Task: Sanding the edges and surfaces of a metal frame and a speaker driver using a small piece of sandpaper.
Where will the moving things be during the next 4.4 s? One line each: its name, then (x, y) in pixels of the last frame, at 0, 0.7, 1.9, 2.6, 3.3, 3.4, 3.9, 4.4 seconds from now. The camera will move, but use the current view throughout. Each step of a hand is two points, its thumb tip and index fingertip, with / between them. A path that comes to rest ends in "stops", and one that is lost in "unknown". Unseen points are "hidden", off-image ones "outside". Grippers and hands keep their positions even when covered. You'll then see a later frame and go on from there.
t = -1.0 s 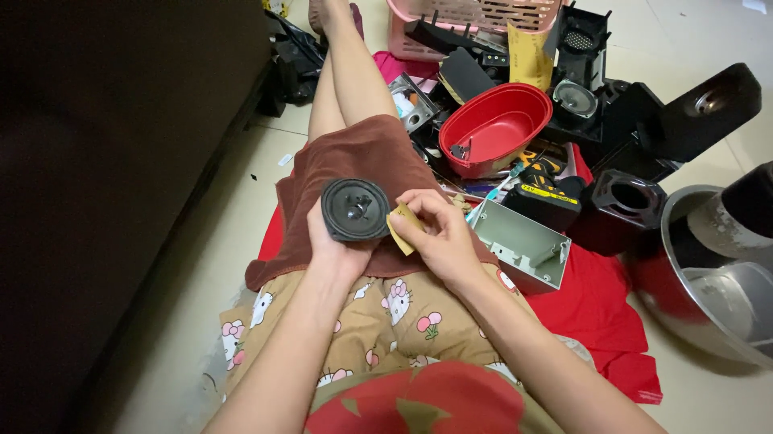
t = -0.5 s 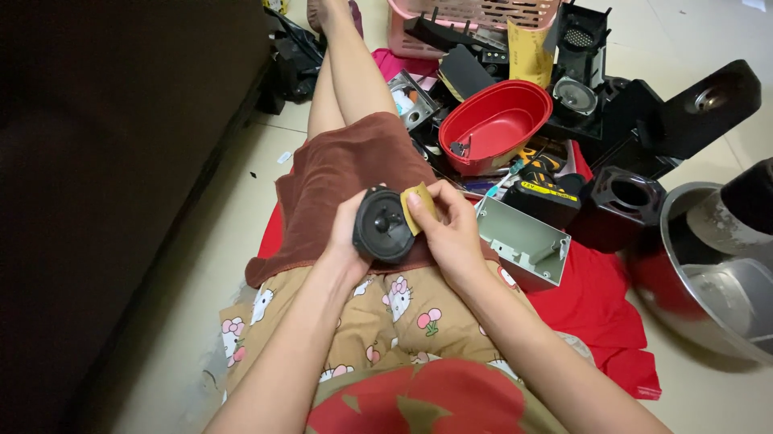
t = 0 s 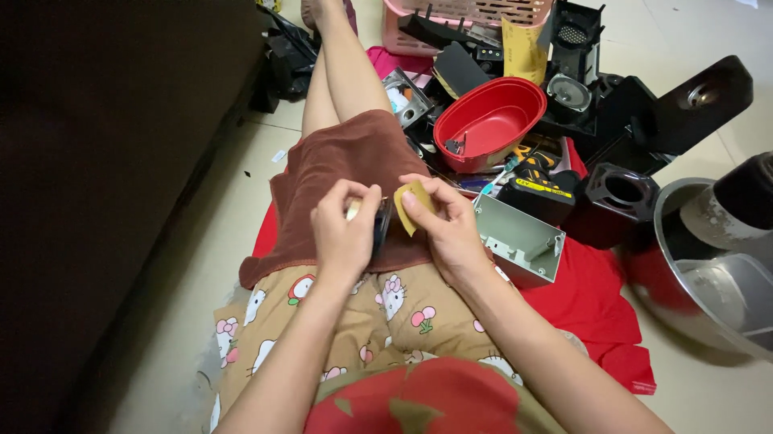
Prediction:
round black speaker driver: (378, 223) (375, 243) (375, 253) (376, 254) (385, 247) (380, 245) (426, 204) (442, 236)
small folded yellow sandpaper: (412, 205) (368, 225) (375, 228) (383, 223) (485, 185) (552, 190) (576, 292) (576, 292)
left hand: (379, 191)/(376, 200) (390, 281)/(373, 214) (388, 293)/(382, 232) (388, 294)/(384, 224) (400, 297)/(381, 219) (394, 283)/(371, 229) (452, 234)/(431, 186) (466, 264)/(436, 220)
right hand: (402, 197)/(407, 203) (364, 238)/(380, 228) (365, 225)/(378, 226) (371, 218)/(378, 226) (493, 172)/(498, 172) (561, 182)/(563, 180) (593, 289)/(623, 278) (483, 248)/(469, 255)

